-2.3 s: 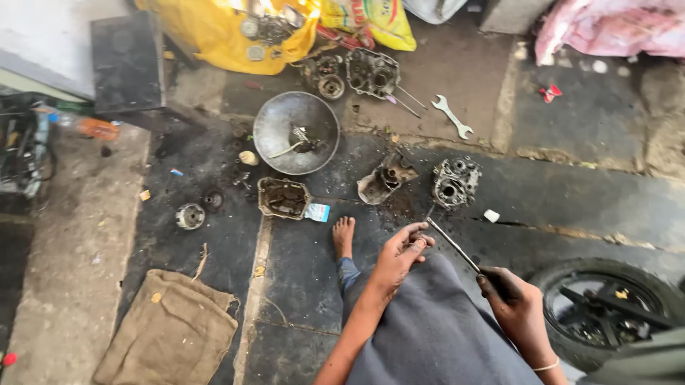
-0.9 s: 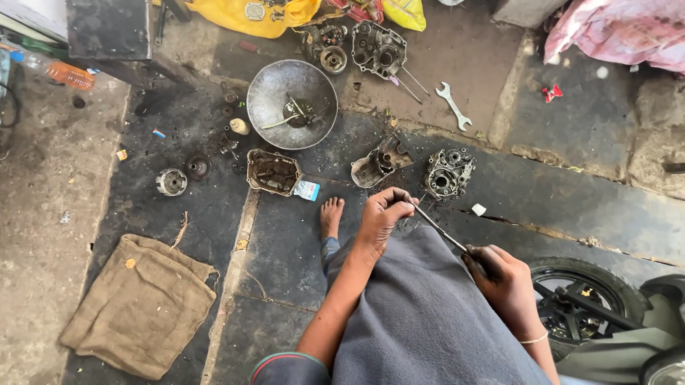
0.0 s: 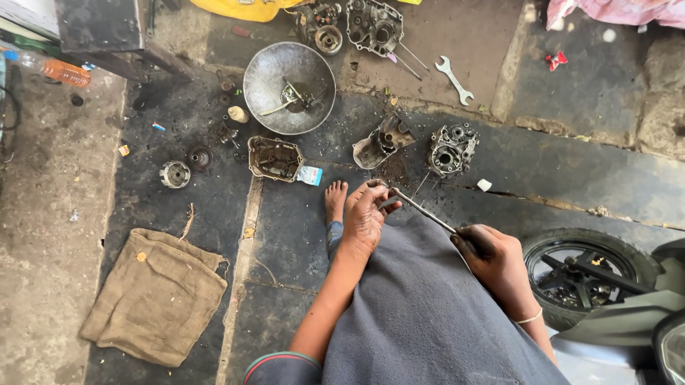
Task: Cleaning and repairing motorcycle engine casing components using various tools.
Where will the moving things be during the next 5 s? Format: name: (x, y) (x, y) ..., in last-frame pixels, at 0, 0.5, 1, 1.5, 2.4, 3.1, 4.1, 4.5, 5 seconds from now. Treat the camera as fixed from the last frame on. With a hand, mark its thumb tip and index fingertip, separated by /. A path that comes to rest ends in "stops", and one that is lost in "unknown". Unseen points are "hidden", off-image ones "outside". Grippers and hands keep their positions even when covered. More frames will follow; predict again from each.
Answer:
left hand: (378, 188)/(381, 184) (391, 192)/(392, 188) (392, 191)/(394, 188) (393, 190)/(389, 193) (385, 190)/(380, 184) stops

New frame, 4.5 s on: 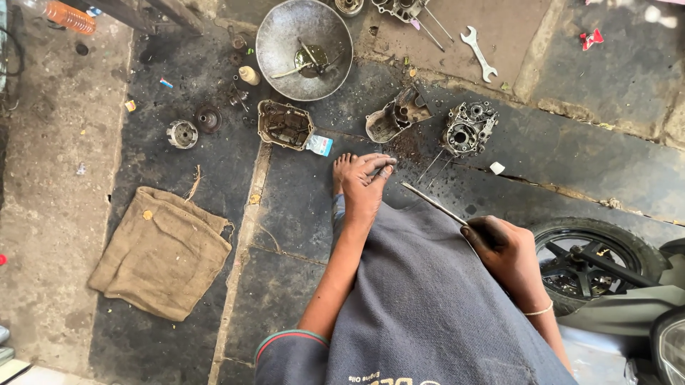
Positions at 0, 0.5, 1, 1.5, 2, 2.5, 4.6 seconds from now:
long metal screwdriver-like tool: (449, 214) (448, 211) (455, 200) (459, 149) (496, 202) (576, 184) (73, 57)
left hand: (392, 169)/(393, 159) (396, 171)/(385, 170) (386, 173)/(382, 171) (369, 172)/(362, 170) (365, 199)/(372, 198) (354, 307)/(353, 313) (27, 189)/(28, 194)
right hand: (464, 233)/(470, 225) (463, 230)/(469, 223) (475, 223)/(481, 217) (479, 163)/(486, 160) (511, 227)/(511, 230) (586, 204)/(582, 207) (76, 56)/(82, 54)

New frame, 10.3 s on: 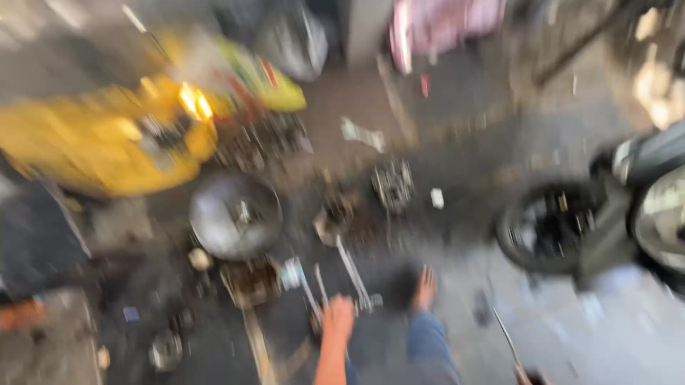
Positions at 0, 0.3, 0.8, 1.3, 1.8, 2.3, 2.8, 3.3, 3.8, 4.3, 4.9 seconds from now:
long metal screwdriver-like tool: (511, 344) (488, 277) (433, 265) (412, 241) (410, 253) (405, 256) (405, 254) (400, 250) (412, 251) stops
sprocket-top metal stool: (337, 294) (362, 246) (377, 299) (378, 287) (375, 317) (374, 310) (376, 309) (369, 300) (364, 295) stops
left hand: (350, 307)/(350, 308) (367, 316)/(366, 317) (372, 339)/(370, 342) (375, 332)/(375, 334) (369, 344)/(368, 343) (370, 327)/(372, 325) (371, 319)/(368, 312) (377, 308)/(377, 302) (391, 306)/(392, 303) stops
right hand: (518, 368)/(523, 375) (502, 299)/(510, 303) (438, 276)/(439, 275) (414, 256)/(415, 255) (411, 266)/(410, 268) (404, 261)/(404, 262) (404, 263)/(404, 265) (401, 265)/(401, 264) (412, 266)/(408, 266) stops

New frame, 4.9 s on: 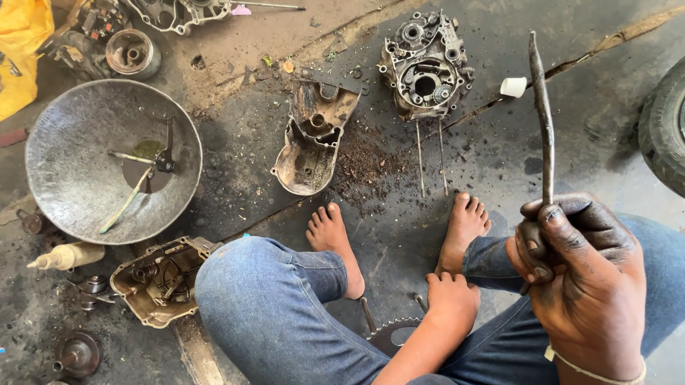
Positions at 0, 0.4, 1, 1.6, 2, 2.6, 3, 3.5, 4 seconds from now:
long metal screwdriver-like tool: (547, 150) (543, 148) (538, 149) (536, 151) (536, 150) (534, 155) (534, 152) (514, 124) (567, 63)
left hand: (467, 300)/(467, 292) (468, 300)/(468, 290) (467, 301)/(468, 291) (469, 301)/(469, 291) (470, 302)/(470, 291) (469, 303)/(469, 290) (472, 299)/(471, 290) (445, 239)/(445, 209) (381, 180)/(373, 132)
right hand: (557, 212)/(535, 211) (555, 213)/(533, 211) (551, 215)/(530, 213) (550, 215)/(527, 216) (551, 216)/(528, 214) (548, 217)/(525, 215) (548, 216)/(525, 216) (527, 181)/(512, 183) (570, 133)/(550, 133)

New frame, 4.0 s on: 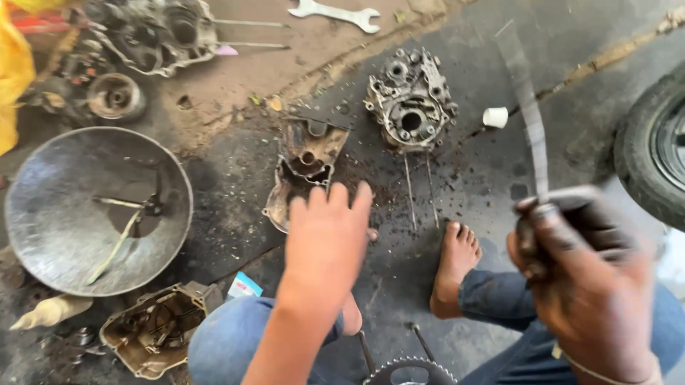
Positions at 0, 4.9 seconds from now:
long metal screwdriver-like tool: (537, 150) (594, 174)
left hand: (369, 239)/(360, 192) (285, 202)/(269, 216)
right hand: (545, 215)/(526, 213) (601, 208)/(585, 218)

